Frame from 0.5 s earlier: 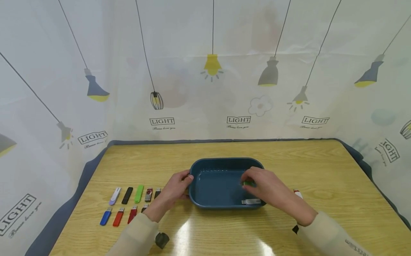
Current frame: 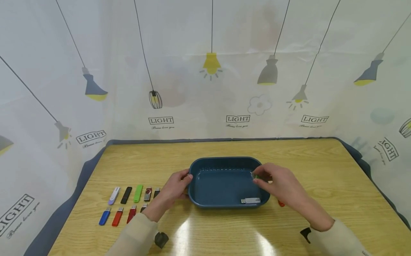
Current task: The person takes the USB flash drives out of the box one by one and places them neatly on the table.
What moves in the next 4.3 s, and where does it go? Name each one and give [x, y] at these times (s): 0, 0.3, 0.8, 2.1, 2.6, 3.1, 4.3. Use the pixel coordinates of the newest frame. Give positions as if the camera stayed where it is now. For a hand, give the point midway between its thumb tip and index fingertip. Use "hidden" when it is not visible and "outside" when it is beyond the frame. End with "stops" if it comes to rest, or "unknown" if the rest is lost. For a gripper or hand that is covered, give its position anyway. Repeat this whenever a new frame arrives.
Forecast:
green USB flash drive: [258, 177] [273, 175] [299, 182] [309, 197] stops
right hand: [252, 176] [267, 173] [291, 176] [301, 189] [301, 190] [295, 180] [244, 194]

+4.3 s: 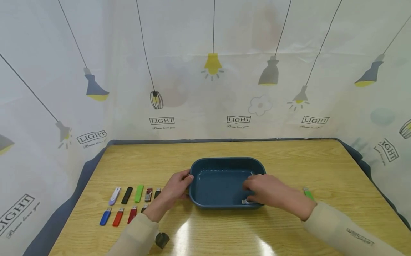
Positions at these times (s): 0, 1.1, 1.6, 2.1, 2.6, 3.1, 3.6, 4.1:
white USB flash drive: [249, 202] hidden hidden [261, 190] [276, 187] [293, 184] [306, 187] hidden
right hand: [245, 194] [243, 197] [243, 186] [249, 180] [265, 177] [282, 176] [297, 178] unknown

